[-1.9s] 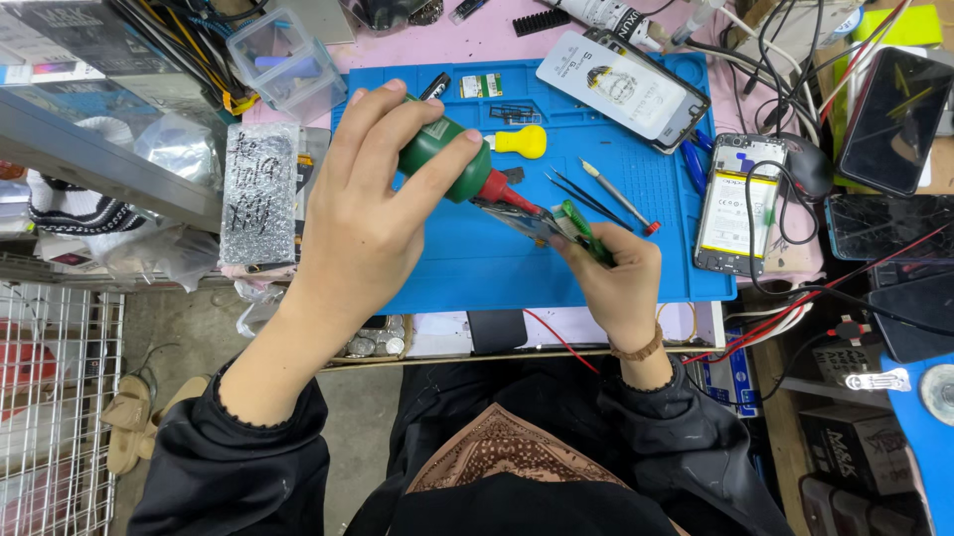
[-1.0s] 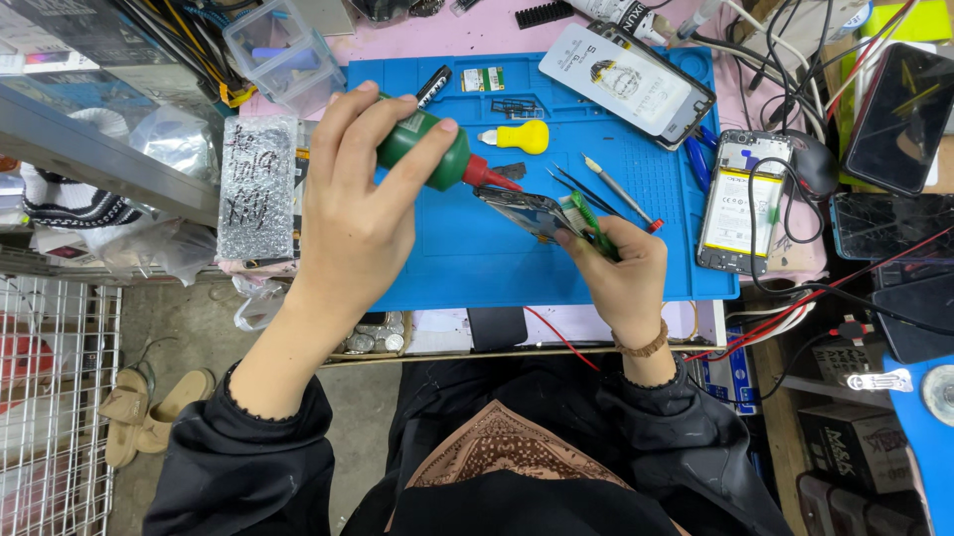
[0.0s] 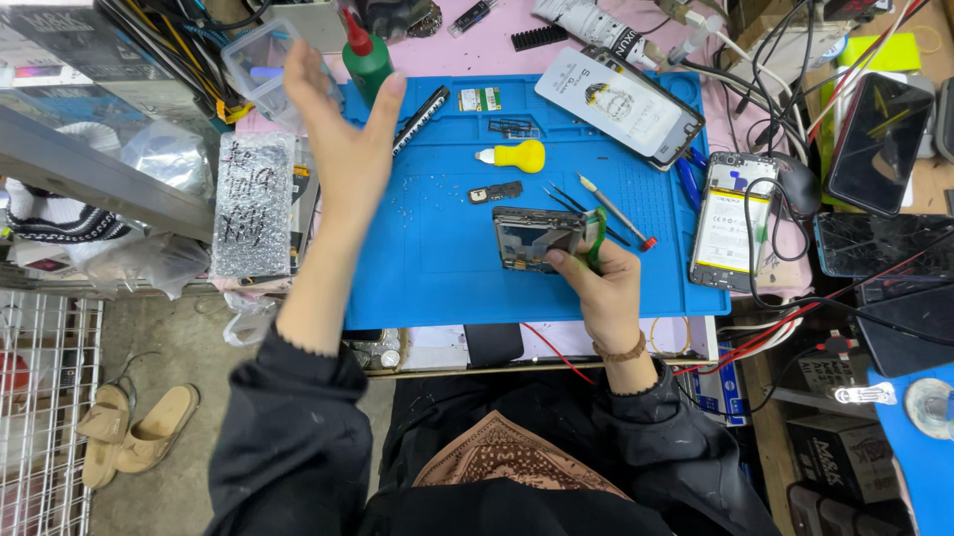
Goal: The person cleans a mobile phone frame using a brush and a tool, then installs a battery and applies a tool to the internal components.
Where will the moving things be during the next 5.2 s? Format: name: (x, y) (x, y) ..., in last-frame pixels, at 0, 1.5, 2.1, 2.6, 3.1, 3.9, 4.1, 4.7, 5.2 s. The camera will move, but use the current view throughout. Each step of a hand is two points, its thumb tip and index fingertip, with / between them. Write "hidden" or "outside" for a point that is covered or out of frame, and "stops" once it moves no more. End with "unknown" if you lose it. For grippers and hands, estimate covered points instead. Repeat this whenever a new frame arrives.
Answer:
bare phone frame: (540, 240) (526, 253) (510, 261) (507, 255) (487, 255) (504, 273) (493, 264) (490, 250) (491, 247)
green toothbrush: (596, 241) (605, 218) (608, 246) (593, 233) (509, 249) (553, 270) (570, 249) (541, 234) (577, 236)
left hand: (397, 84)/(298, 36) (538, 250)/(535, 230) (534, 262)/(531, 246) (518, 260)/(510, 243) (486, 263)/(469, 248) (523, 279)/(517, 261) (501, 269)/(493, 252) (486, 255)/(473, 248) (473, 245)/(458, 237)
right hand: (555, 257)/(555, 246) (633, 248)/(630, 223) (637, 258)/(617, 266) (623, 257)/(602, 263) (533, 284)/(526, 283) (575, 294)/(569, 292) (586, 264)/(579, 270) (555, 262)/(557, 262) (586, 249)/(593, 256)

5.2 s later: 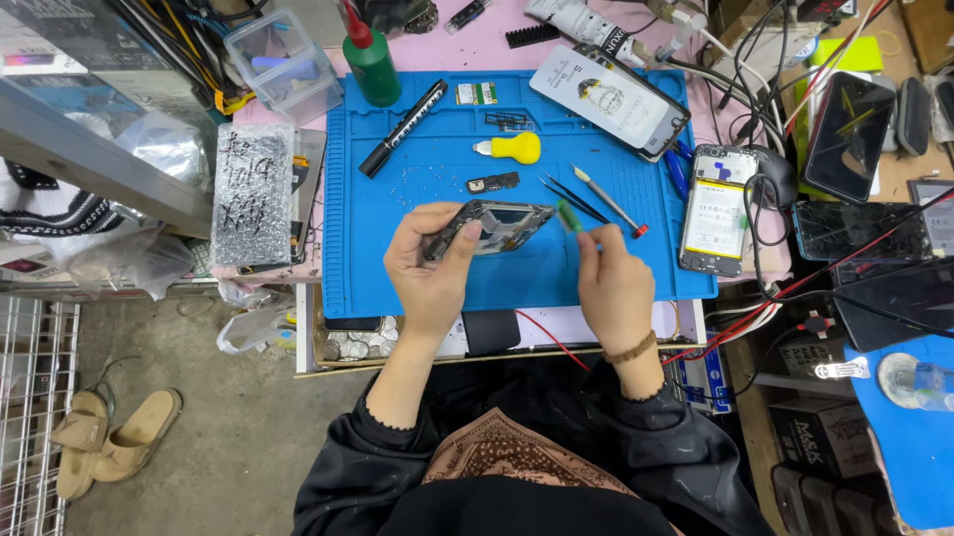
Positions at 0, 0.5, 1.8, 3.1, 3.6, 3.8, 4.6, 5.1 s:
bare phone frame: (492, 229) (492, 209) (496, 198) (503, 231) (511, 238) (515, 243) (522, 252) (519, 257)
green toothbrush: (572, 220) (555, 211) (519, 203) (537, 245) (501, 271) (510, 278) (488, 299) (482, 307)
left hand: (474, 228)/(459, 220) (521, 234)/(485, 157) (461, 156)/(481, 140) (431, 224)/(425, 232) (444, 233)/(433, 240) (449, 238)/(438, 245) (447, 245)/(457, 243) (451, 242)/(457, 242)
right hand: (581, 232)/(588, 240) (573, 232)/(571, 236) (546, 230)/(551, 229) (540, 276)/(542, 271) (518, 303)/(520, 291) (525, 304)/(526, 293) (516, 315)/(519, 306) (505, 321)/(511, 312)

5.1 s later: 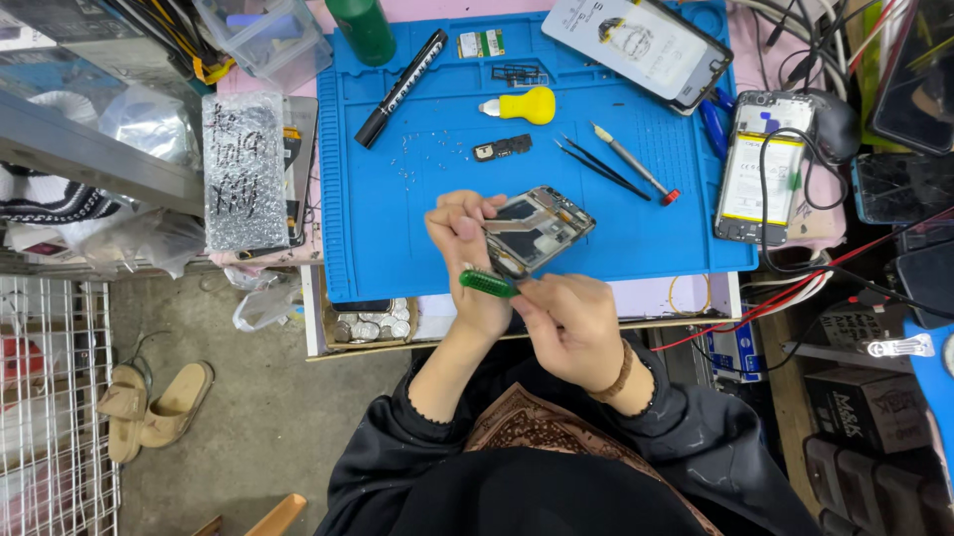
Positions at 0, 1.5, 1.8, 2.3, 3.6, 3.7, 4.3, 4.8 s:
green squeeze bottle with red nozzle: (362, 27) (344, 7) (392, 16) (510, 152) (471, 169) (471, 166) (506, 159) (513, 180)
bare phone frame: (532, 231) (526, 203) stops
green toothbrush: (493, 284) (606, 248) (600, 256) (580, 268) (595, 260) (590, 258) (620, 243) (584, 252)
left hand: (456, 216)/(464, 214) (374, 28)/outside (409, 46)/outside (518, 197)/(535, 169) (450, 192)/(482, 165) (451, 191)/(480, 158) (466, 183)/(502, 162) (476, 212)/(505, 184)
right hand: (519, 299)/(524, 290) (589, 264)/(585, 254) (601, 270)/(600, 258) (587, 271)/(573, 259) (597, 277)/(595, 247) (594, 276)/(592, 248) (624, 263)/(624, 237) (600, 278)/(592, 260)

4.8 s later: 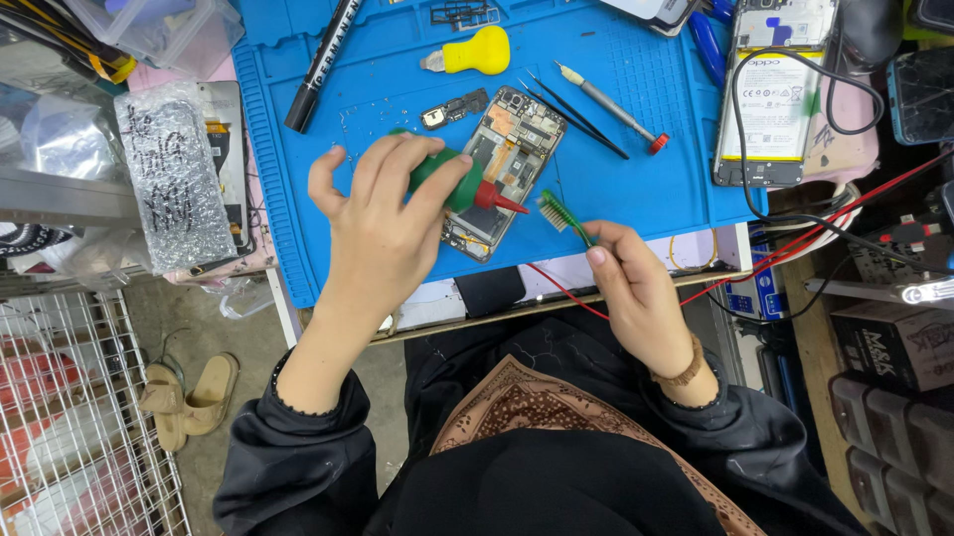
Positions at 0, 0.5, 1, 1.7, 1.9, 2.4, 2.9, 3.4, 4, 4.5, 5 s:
green squeeze bottle with red nozzle: (447, 177) (381, 223) (334, 243) (449, 246) (442, 237) (383, 208) (379, 174) (395, 170) (460, 142) outside outside
bare phone frame: (501, 173) (480, 187) (463, 161) (504, 153) (500, 169) (512, 158) (485, 172) (490, 171) (501, 166) (471, 173) (475, 176)
green toothbrush: (571, 222) (489, 173) (466, 158) (612, 119) (670, 125) (634, 123) (625, 136) stops
left hand: (437, 197)/(460, 164) (406, 250)/(359, 203) (360, 265)/(299, 230) (461, 286)/(459, 210) (453, 280)/(454, 200) (399, 256)/(389, 156) (353, 208)/(386, 129) (371, 207)/(399, 124) (425, 175)/(464, 85) (282, 14)/outside outside
right hand: (591, 251)/(581, 229) (530, 205)/(494, 174) (486, 206)/(466, 150) (508, 165)/(557, 134) (559, 185)/(614, 142) (543, 164)/(593, 149) (540, 163)/(587, 161) stops

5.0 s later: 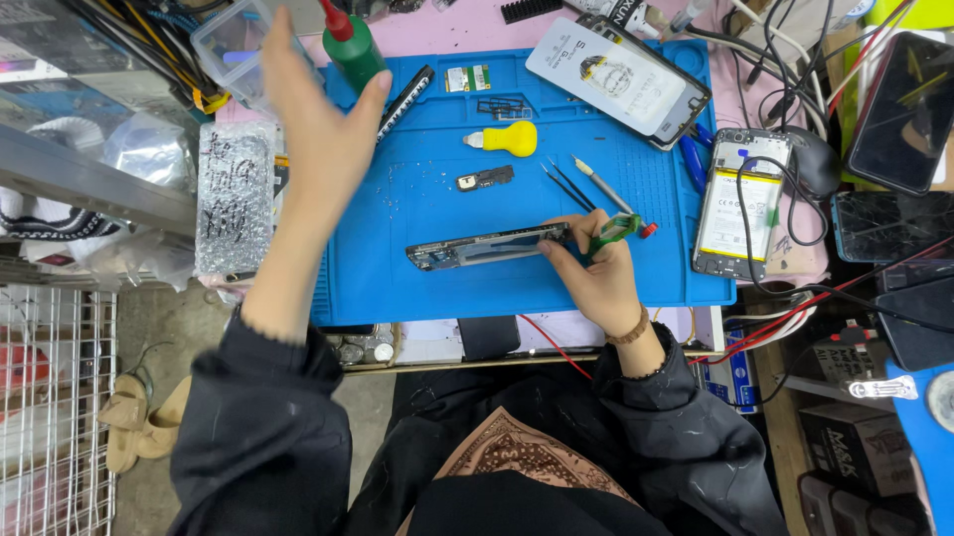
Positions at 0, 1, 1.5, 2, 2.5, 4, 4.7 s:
bare phone frame: (489, 246) (504, 226) (497, 226) (504, 224) (501, 230) (543, 229) (515, 242)
green toothbrush: (614, 232) (495, 250) (567, 188) (479, 248) (520, 229) (565, 232) (548, 248)
left hand: (378, 84)/(292, 21) (479, 252)/(487, 224) (478, 249)/(482, 223) (477, 250)/(481, 225) (481, 250)/(483, 228) (527, 243)/(539, 215) (509, 248)/(512, 223)
right hand: (543, 247)/(585, 252) (511, 280)/(517, 266) (575, 215)/(576, 218) (497, 277)/(501, 274) (536, 253)/(536, 250) (582, 262)/(575, 249) (571, 278)/(563, 271)

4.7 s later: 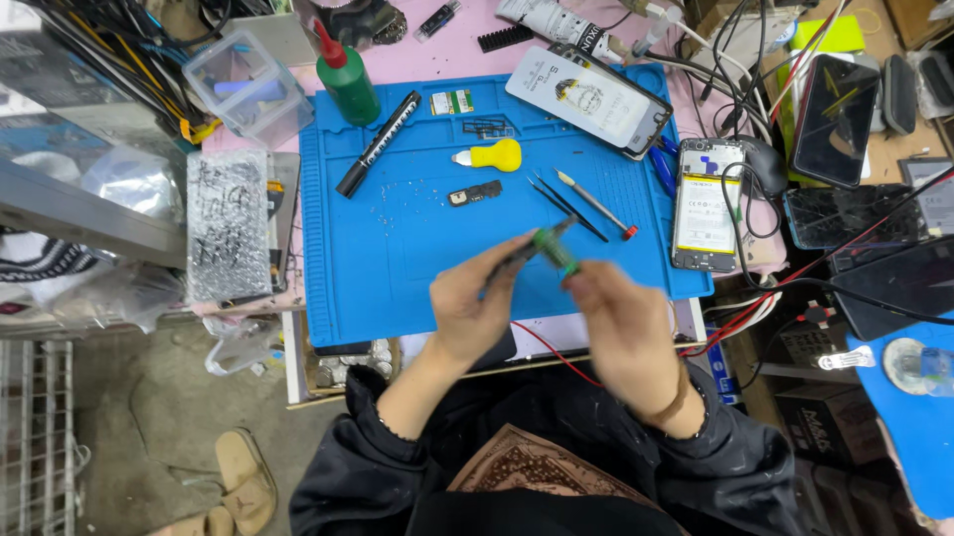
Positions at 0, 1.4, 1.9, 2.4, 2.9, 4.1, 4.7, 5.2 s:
bare phone frame: (525, 253) (536, 267) (518, 285) (507, 292) (477, 281) (484, 271) (502, 276) (495, 281)
green toothbrush: (558, 255) (535, 293) (577, 242) (583, 238) (527, 262) (536, 249) (491, 297) (508, 284)
left hand: (519, 259)/(522, 235) (513, 289)/(526, 257) (511, 290)/(516, 266) (505, 297)/(509, 275) (471, 287)/(471, 267) (463, 287)/(428, 279) (474, 302)/(463, 289) (471, 305)/(458, 291)
right hand: (582, 280)/(573, 275) (579, 301)/(570, 289) (599, 262)/(596, 252) (593, 256)/(590, 246) (546, 269)/(541, 261) (542, 273)/(541, 265) (512, 323)/(507, 310) (528, 308)/(522, 297)

